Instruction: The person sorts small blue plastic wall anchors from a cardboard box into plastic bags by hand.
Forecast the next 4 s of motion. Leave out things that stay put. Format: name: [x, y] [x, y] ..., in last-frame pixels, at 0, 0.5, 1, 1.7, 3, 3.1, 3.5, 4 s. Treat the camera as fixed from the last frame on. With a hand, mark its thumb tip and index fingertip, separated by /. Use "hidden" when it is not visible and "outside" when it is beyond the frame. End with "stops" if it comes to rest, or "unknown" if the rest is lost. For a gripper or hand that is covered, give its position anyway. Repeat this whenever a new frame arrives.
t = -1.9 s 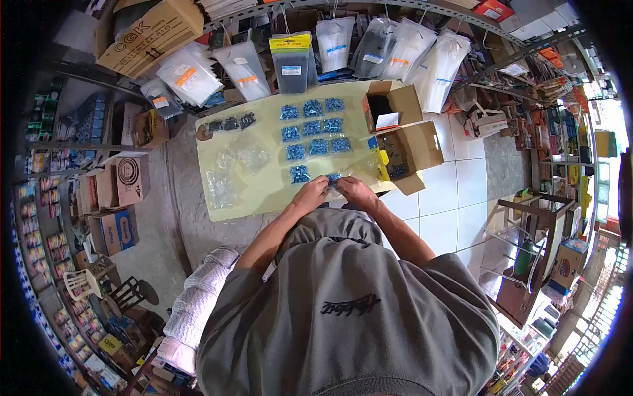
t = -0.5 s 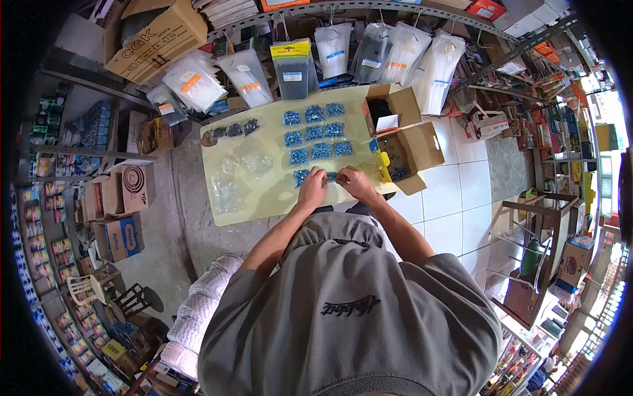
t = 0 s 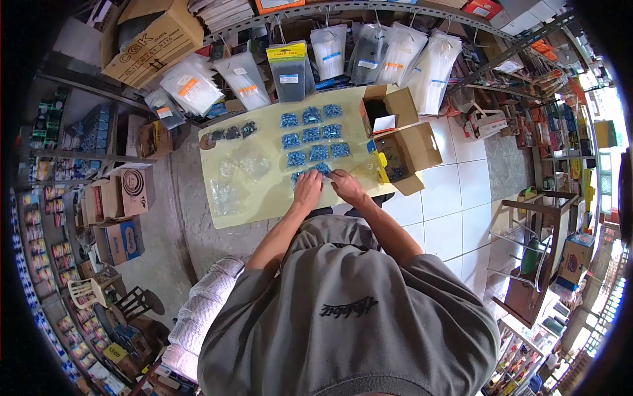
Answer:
clear bag with yellow header: [368, 168] [368, 168] [392, 158] [392, 153] stops
small clear plastic bag: hidden hidden hidden [217, 193] [215, 188] [218, 177] [279, 162] [300, 164]
left hand: [320, 183]/[320, 179] [320, 182]/[321, 167] [318, 182]/[324, 168] [240, 190]/[220, 185] [231, 188]/[230, 187] [232, 180]/[230, 180] [294, 171]/[290, 164] [311, 175]/[304, 171]
right hand: [333, 182]/[329, 177] [365, 178]/[360, 164] [395, 156]/[403, 143] [401, 165]/[409, 150] [389, 160]/[391, 146] [377, 156]/[380, 142] [295, 179]/[293, 153] [321, 170]/[318, 150]

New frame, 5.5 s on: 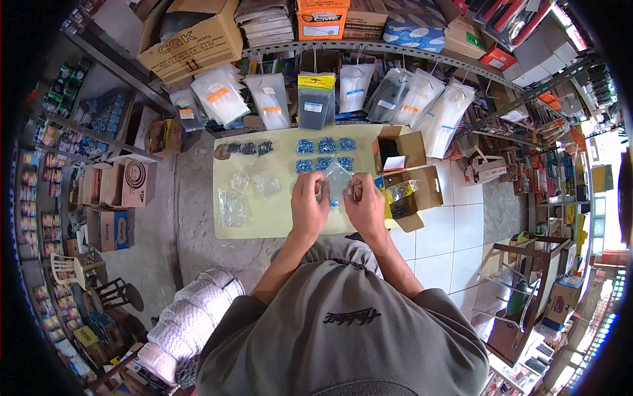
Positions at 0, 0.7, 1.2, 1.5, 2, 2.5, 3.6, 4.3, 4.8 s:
clear bag with yellow header: [401, 190] [401, 190] [401, 190] [401, 190] [401, 190] [407, 189] [389, 201] stops
small clear plastic bag: [337, 180] [342, 176] [347, 181] [347, 179] [343, 205] [355, 216] [372, 212] [364, 206] [360, 206]
left hand: [326, 183]/[321, 178] [336, 187]/[331, 167] [337, 185]/[339, 171] [334, 189]/[342, 175] [349, 221]/[341, 185] [360, 223]/[351, 194] [376, 218]/[361, 192] [370, 211]/[355, 187] [368, 212]/[351, 188]
right hand: [348, 190]/[356, 183] [347, 186]/[351, 170] [352, 189]/[360, 174] [357, 186]/[362, 175] [341, 205]/[344, 197] [399, 197]/[399, 197] [390, 206]/[377, 183] [387, 214]/[387, 209] [387, 221]/[387, 218]

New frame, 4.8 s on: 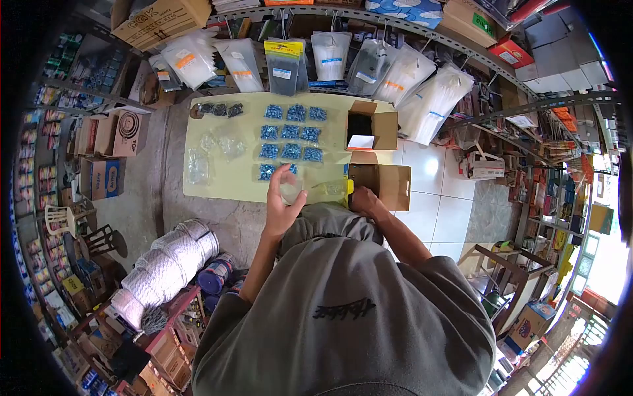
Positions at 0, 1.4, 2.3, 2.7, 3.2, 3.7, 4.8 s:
right hand: [347, 201]/[349, 198] [352, 196]/[354, 191] [348, 187]/[349, 171] [346, 191]/[342, 178] [343, 200]/[343, 194] [350, 204]/[351, 199] [347, 205]/[349, 206]

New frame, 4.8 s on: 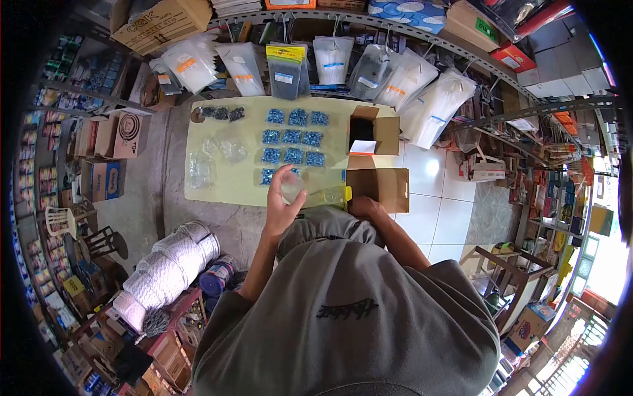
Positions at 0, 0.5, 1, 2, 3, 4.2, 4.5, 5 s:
small clear plastic bag: [292, 188] [293, 189] [292, 188] [292, 188] [294, 186] [338, 188] [343, 191] [344, 195]
left hand: [304, 192]/[292, 166] [305, 193]/[293, 167] [305, 194]/[293, 167] [304, 193]/[292, 167] [307, 191]/[296, 165] [343, 195]/[346, 169] [347, 199]/[353, 176] [347, 203]/[356, 182]
right hand: [349, 210]/[351, 210] [350, 210]/[351, 211] [349, 211]/[350, 211] [351, 207]/[354, 206] [356, 189]/[349, 194] [365, 179]/[357, 186] [359, 183]/[355, 194] [358, 186]/[350, 193]

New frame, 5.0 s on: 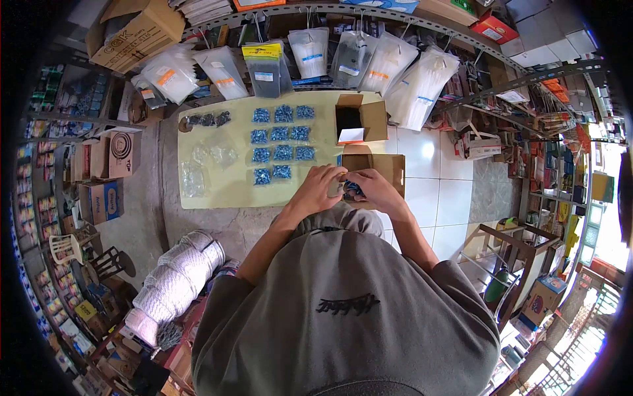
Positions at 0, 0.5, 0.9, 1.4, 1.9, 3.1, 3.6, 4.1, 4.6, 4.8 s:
right hand: [348, 174]/[342, 183] [351, 194]/[339, 181] [352, 199]/[340, 180] [352, 199]/[341, 182] [351, 190]/[341, 183] [348, 188]/[341, 181] [351, 184]/[340, 184] [346, 183]/[338, 181] [343, 181]/[339, 180] [340, 185]/[339, 185]

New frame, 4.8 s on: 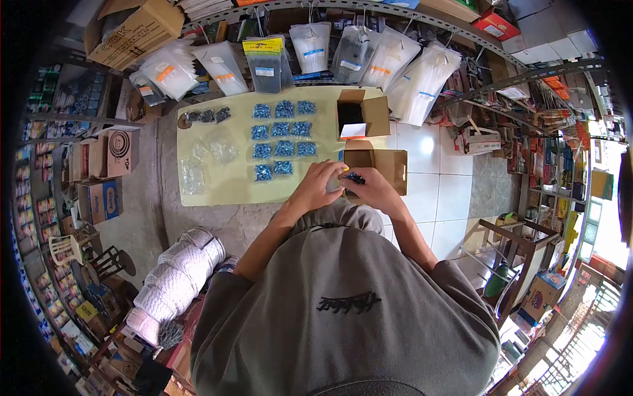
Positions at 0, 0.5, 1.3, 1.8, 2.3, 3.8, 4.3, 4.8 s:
handful of blue wall anchors: [354, 178] [354, 181] [332, 186] [332, 185] [332, 185] [327, 183] stops
left hand: [340, 189]/[346, 167] [339, 189]/[345, 167] [339, 188]/[342, 169] [338, 190]/[342, 169] [341, 190]/[340, 170] [320, 182]/[318, 172] [324, 178]/[317, 176] [323, 180]/[317, 179]

